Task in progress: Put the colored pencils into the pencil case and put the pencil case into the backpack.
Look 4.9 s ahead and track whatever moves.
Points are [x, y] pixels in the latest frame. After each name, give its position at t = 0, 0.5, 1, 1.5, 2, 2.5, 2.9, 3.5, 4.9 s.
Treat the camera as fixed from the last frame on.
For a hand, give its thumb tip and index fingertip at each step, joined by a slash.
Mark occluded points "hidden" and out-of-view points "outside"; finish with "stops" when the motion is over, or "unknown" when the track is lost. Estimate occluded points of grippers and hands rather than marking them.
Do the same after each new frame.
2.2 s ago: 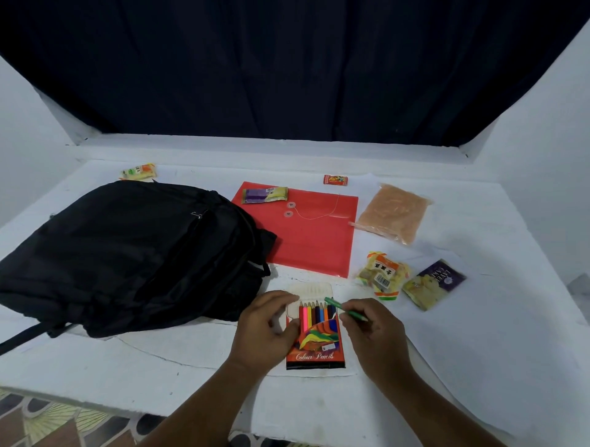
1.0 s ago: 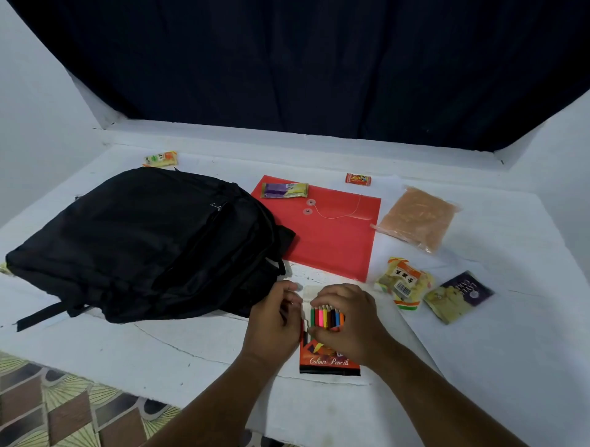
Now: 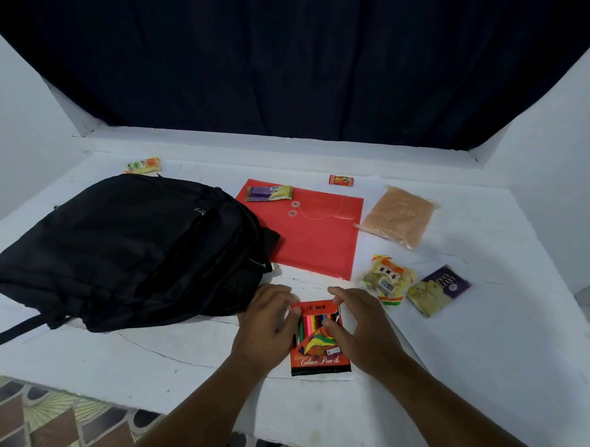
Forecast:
red colored-pencil box: [319, 338] [321, 342] [322, 337] [324, 329] [317, 268] [270, 246] [244, 248] [217, 246] hidden
black backpack: [138, 253] [138, 253] [138, 253] [138, 253] [138, 253] [138, 255] [141, 259] [146, 264] [146, 262]
left hand: [297, 306]/[296, 303] [300, 312]/[298, 304] [321, 342]/[301, 293] [310, 315]/[299, 306] [238, 270]/[228, 251] [155, 225]/[143, 209] [125, 245]/[140, 219] [117, 225]/[104, 199] [105, 193]/[109, 176]
right hand: [322, 321]/[329, 291] [313, 329]/[326, 317] [321, 319]/[328, 299] [332, 316]/[331, 307] [334, 265]/[329, 256] [286, 246]/[282, 236] [260, 250]/[253, 240] [232, 246]/[229, 239] [198, 206]/[200, 206]

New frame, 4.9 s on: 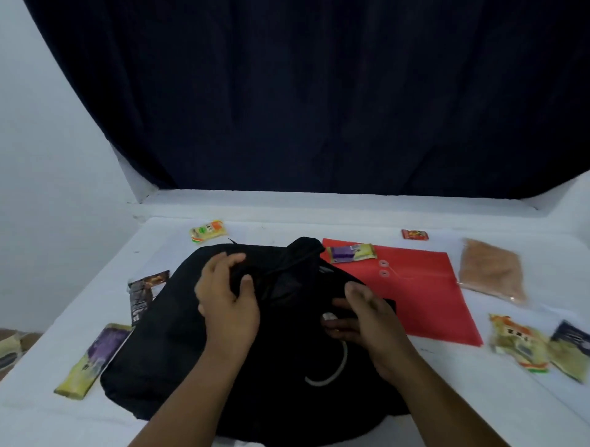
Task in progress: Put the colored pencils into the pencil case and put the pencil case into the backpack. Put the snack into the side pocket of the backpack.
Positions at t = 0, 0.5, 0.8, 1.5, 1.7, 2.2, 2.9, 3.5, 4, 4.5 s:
yellow-orange snack packet: [519, 342] [519, 342] [519, 342] [500, 340] [516, 354] [429, 319] [324, 339] [296, 307] [295, 322] hidden
left hand: [244, 277]/[250, 259] [372, 348]/[360, 312] [376, 352]/[366, 309] [386, 357]/[368, 330] [387, 357]/[369, 330] [380, 351]/[377, 324] [288, 294]/[293, 296] [283, 291]/[286, 289] [292, 295]/[297, 290] [399, 342]/[387, 303]
right hand: [346, 285]/[342, 283] [400, 318]/[402, 303] [467, 349]/[473, 324] [510, 359]/[499, 343] [551, 355]/[535, 343] [428, 320]/[432, 303] [324, 330]/[324, 318] [293, 321]/[296, 300] [311, 330]/[298, 306] [429, 324]/[424, 308]

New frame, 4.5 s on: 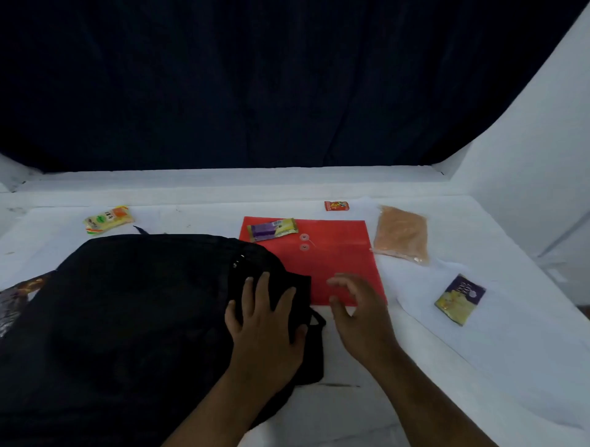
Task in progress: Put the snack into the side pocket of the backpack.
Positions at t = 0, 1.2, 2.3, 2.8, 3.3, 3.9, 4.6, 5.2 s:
purple-yellow snack packet: [460, 299] [393, 301] [216, 282] [223, 288] hidden hidden hidden hidden
purple-yellow snack packet: [273, 229] [273, 229] [273, 229] [273, 229] [277, 230] [269, 240] [268, 239] [310, 327]
small red snack packet: [336, 206] [336, 206] [336, 206] [336, 206] [336, 206] [336, 206] [354, 201] [350, 334]
left hand: [303, 317]/[293, 280] [340, 339]/[329, 315] [189, 286]/[191, 288] [202, 292]/[203, 294] [272, 238]/[277, 228] [285, 231]/[281, 228] [280, 214]/[279, 217] [321, 306]/[325, 300]
right hand: [332, 296]/[327, 281] [407, 306]/[418, 291] [205, 307]/[205, 279] [231, 299]/[232, 292] [305, 277]/[303, 277] [342, 219]/[339, 210] [358, 198]/[349, 194] [356, 339]/[349, 327]

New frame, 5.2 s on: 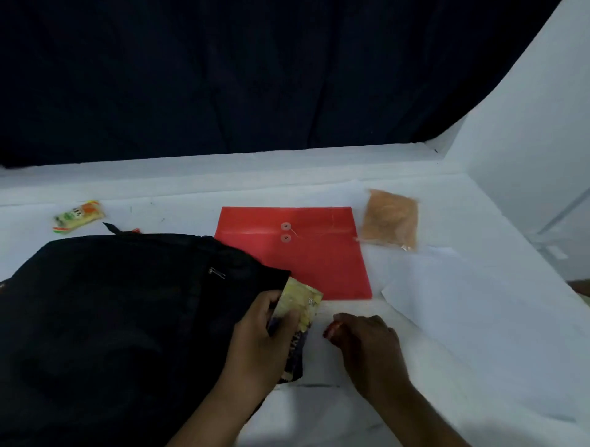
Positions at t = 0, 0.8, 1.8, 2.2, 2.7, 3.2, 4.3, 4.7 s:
black backpack: [129, 346] [129, 346] [133, 349] [136, 347] [104, 363] [104, 363] [144, 349] [126, 345]
purple-yellow snack packet: [293, 323] [235, 336] [184, 309] [174, 299] hidden hidden [164, 297] hidden
small red snack packet: [332, 331] [347, 346] [347, 346] [347, 346] [347, 346] [326, 354] hidden hidden
left hand: [294, 308]/[298, 301] [175, 353]/[179, 332] [122, 303]/[93, 341] [124, 319]/[119, 342] [176, 348]/[162, 333] [172, 351]/[168, 342] [95, 343]/[117, 336] [110, 346]/[111, 339]
right hand: [339, 336]/[331, 324] [232, 333]/[226, 347] [160, 296]/[163, 295] [165, 334]/[154, 333] [278, 324]/[268, 308] [337, 363]/[326, 339] [154, 339]/[133, 337] [192, 304]/[166, 308]

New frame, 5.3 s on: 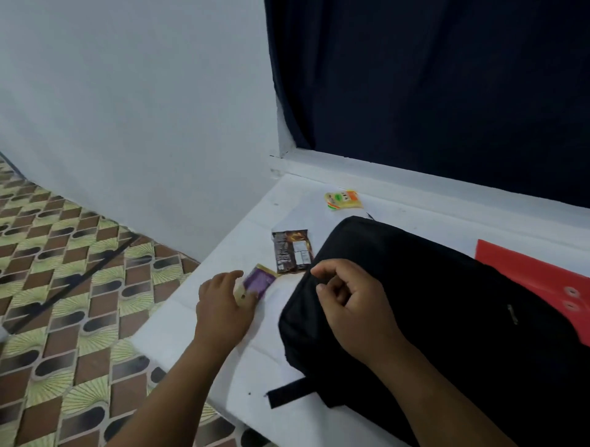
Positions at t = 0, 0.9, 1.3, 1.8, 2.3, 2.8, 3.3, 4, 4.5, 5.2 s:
black backpack: [429, 336] [429, 336] [429, 336] [429, 336] [429, 336] [429, 336] [429, 336] [429, 336] [426, 336] [446, 348]
purple-yellow snack packet: [253, 286] [201, 281] [202, 275] [252, 267] [468, 309] [561, 396] outside outside outside [560, 387]
brown Siip snack packet: [292, 251] [289, 247] [268, 247] [347, 253] [570, 321] outside outside stops
left hand: [254, 290]/[242, 275] [216, 291]/[201, 273] [210, 280]/[200, 271] [253, 270]/[248, 261] [468, 302]/[475, 280] [555, 385]/[565, 367] outside [531, 388]/[527, 345] [501, 357]/[503, 292] [481, 288]/[481, 294]
right hand: [323, 287]/[311, 277] [256, 274]/[284, 239] [276, 255]/[274, 239] [355, 245]/[370, 232] outside outside outside outside [585, 364]/[577, 330] [531, 360]/[515, 333]

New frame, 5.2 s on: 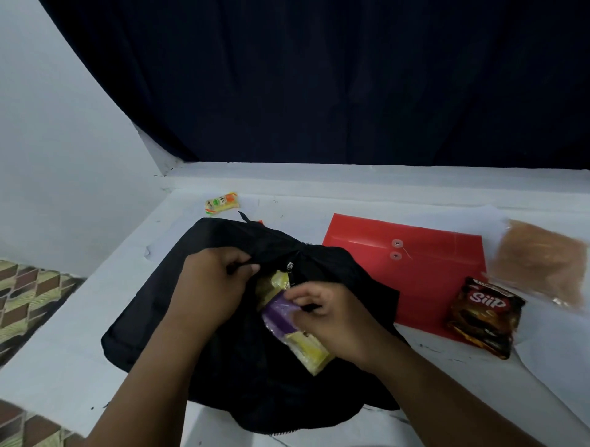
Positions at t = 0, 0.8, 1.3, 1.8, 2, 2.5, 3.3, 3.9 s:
black backpack: [254, 322] [255, 321] [252, 324] [244, 324] [244, 324] [244, 324] [252, 328] [249, 333]
purple-yellow snack packet: [296, 333] [276, 283] [288, 307] [292, 323] [292, 323] [292, 323] [292, 323] hidden
brown Siip snack packet: [486, 316] [486, 316] [486, 316] [486, 316] [491, 314] [421, 297] [314, 308] [278, 323]
left hand: [253, 263]/[254, 268] [248, 267]/[253, 264] [293, 310]/[279, 285] [291, 324]/[286, 300] [289, 324]/[284, 299] [287, 323]/[284, 298] [258, 300]/[254, 295] [251, 295]/[251, 320]
right hand: [291, 315]/[282, 295] [283, 322]/[272, 325] [310, 317]/[288, 302] [400, 319]/[405, 293] [416, 324]/[454, 293] [423, 313]/[416, 299] [327, 294]/[335, 282] [278, 311]/[283, 303]

